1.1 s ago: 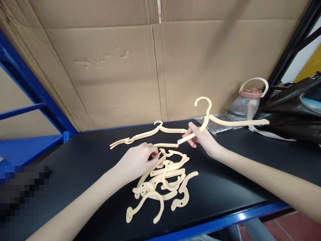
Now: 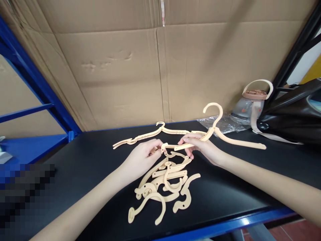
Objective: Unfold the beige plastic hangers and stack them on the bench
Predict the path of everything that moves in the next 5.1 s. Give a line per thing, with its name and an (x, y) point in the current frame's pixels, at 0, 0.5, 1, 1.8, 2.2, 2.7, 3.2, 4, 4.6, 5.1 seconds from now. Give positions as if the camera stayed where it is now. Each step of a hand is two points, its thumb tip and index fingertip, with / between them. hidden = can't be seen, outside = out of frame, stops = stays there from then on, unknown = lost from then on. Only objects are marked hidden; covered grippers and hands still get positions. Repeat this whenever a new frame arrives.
beige plastic hanger: (214, 129) (215, 132) (218, 137) (212, 135) (209, 135) (211, 135) (208, 135) (208, 134) (205, 133) (208, 131)
beige notched hanger end piece: (162, 147) (166, 153) (166, 152) (170, 166) (169, 172) (168, 181) (167, 181) (167, 183) hidden hidden
left hand: (163, 150)/(162, 157) (169, 152)/(169, 163) (166, 151)/(172, 148) (173, 166)/(174, 176) (177, 170)/(176, 185) (179, 174)/(178, 191) (178, 171)/(183, 184) (179, 176)/(186, 186) (168, 174)/(180, 178) (165, 171)/(171, 172)
right hand: (183, 138)/(180, 146) (180, 147)/(180, 150) (180, 146)/(184, 152) (178, 155)/(184, 161) (178, 156)/(184, 166) (181, 162)/(190, 167) (180, 161)/(189, 169) (180, 162)/(188, 171) (177, 158)/(183, 166) (177, 150)/(182, 162)

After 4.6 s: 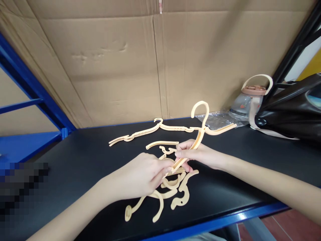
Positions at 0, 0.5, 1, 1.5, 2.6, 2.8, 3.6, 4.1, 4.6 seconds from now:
beige plastic hanger: (204, 129) (207, 127) (209, 127) (210, 131) (210, 124) (209, 124) (205, 131) (208, 130) (208, 126)
left hand: (165, 171)/(178, 175) (162, 168)/(169, 169) (153, 170)/(167, 164) (165, 160)/(164, 165) (174, 162)/(178, 169) (174, 166)/(178, 173) (174, 173)/(167, 188) (165, 164)/(164, 173) (158, 163)/(163, 168)
right hand: (175, 155)/(180, 163) (175, 147)/(179, 159) (176, 143)/(181, 154) (174, 147)/(182, 158) (178, 147)/(188, 156) (177, 149)/(184, 157) (177, 161)/(180, 172) (176, 146)/(175, 159) (177, 142)/(174, 156)

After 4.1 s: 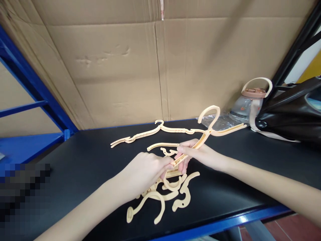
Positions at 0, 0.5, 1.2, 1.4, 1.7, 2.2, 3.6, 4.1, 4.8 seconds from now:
beige plastic hanger: (209, 132) (208, 128) (210, 126) (211, 127) (192, 104) (174, 108) (142, 137) (130, 134) (132, 130)
beige notched hanger end piece: hidden hidden hidden (160, 158) hidden hidden (37, 185) (78, 167) (87, 151)
left hand: (166, 165)/(165, 175) (159, 165)/(164, 170) (171, 159)/(169, 159) (174, 158)/(172, 156) (162, 141)/(160, 142) (150, 133)/(150, 138) (167, 152)/(174, 146) (153, 143)/(167, 137) (154, 144)/(169, 139)
right hand: (177, 148)/(177, 161) (178, 144)/(176, 157) (182, 136)/(175, 153) (184, 134)/(175, 150) (180, 139)/(175, 143) (204, 118)/(201, 117) (177, 158)/(179, 156) (181, 146)/(180, 147) (179, 153)/(178, 156)

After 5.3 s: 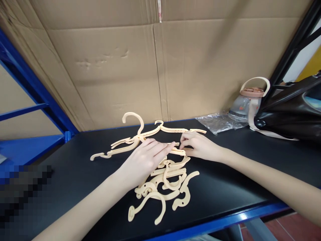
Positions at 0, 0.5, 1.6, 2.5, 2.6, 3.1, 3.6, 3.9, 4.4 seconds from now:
beige plastic hanger: (139, 138) (135, 139) (131, 145) (134, 150) (134, 148) (129, 155) (130, 156) (129, 156) (130, 153)
beige notched hanger end piece: (101, 155) (113, 143) (82, 171) (88, 165) (88, 163) (77, 175) (78, 176) (76, 178) (93, 162)
beige notched hanger end piece: (178, 147) (179, 144) (186, 139) (184, 137) (184, 138) (179, 141) (178, 142) (178, 145) hidden
left hand: (161, 153)/(174, 145) (160, 151)/(169, 152) (158, 150)/(166, 146) (166, 147)/(166, 149) (165, 147)/(166, 146) (164, 150)/(171, 146) (164, 151)/(172, 147) (163, 152)/(173, 148) (160, 156)/(171, 155)
right hand: (180, 152)/(180, 153) (181, 147)/(182, 148) (179, 145)/(181, 143) (183, 138)/(182, 147) (182, 140)/(182, 149) (182, 145)/(177, 145) (191, 146)/(179, 141) (193, 148)/(180, 144) unknown

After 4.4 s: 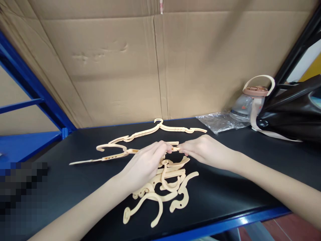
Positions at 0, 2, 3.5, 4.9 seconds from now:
beige plastic hanger: (127, 152) (125, 157) (127, 159) (125, 156)
beige notched hanger end piece: (86, 161) (69, 165) (67, 167) (65, 168)
beige notched hanger end piece: hidden (178, 126) (185, 132) (190, 140)
left hand: (158, 155)/(170, 155) (162, 141)/(163, 141) (167, 145)/(169, 146) (168, 148)/(172, 149)

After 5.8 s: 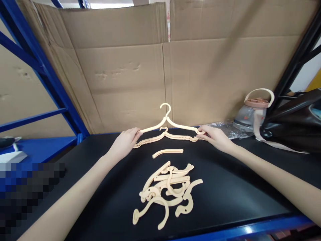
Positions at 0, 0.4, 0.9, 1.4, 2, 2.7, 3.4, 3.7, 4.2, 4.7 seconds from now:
beige plastic hanger: (166, 118) (166, 126) (165, 131) stops
left hand: (143, 134)/(142, 136) (144, 137)/(143, 139) (144, 140)/(143, 142) (144, 141)/(142, 143) (143, 144)/(141, 141) (130, 145)/(127, 149) (143, 144)/(143, 144) (143, 144)/(143, 144) (143, 144)/(142, 144) (144, 142)/(142, 135)
right hand: (197, 135)/(199, 135) (194, 137)/(197, 135) (193, 138)/(195, 137) (193, 139)/(193, 136) (194, 140)/(193, 135) (201, 138)/(201, 139) (195, 138)/(195, 137) (195, 138)/(196, 138) (195, 138)/(196, 138) (195, 138)/(195, 129)

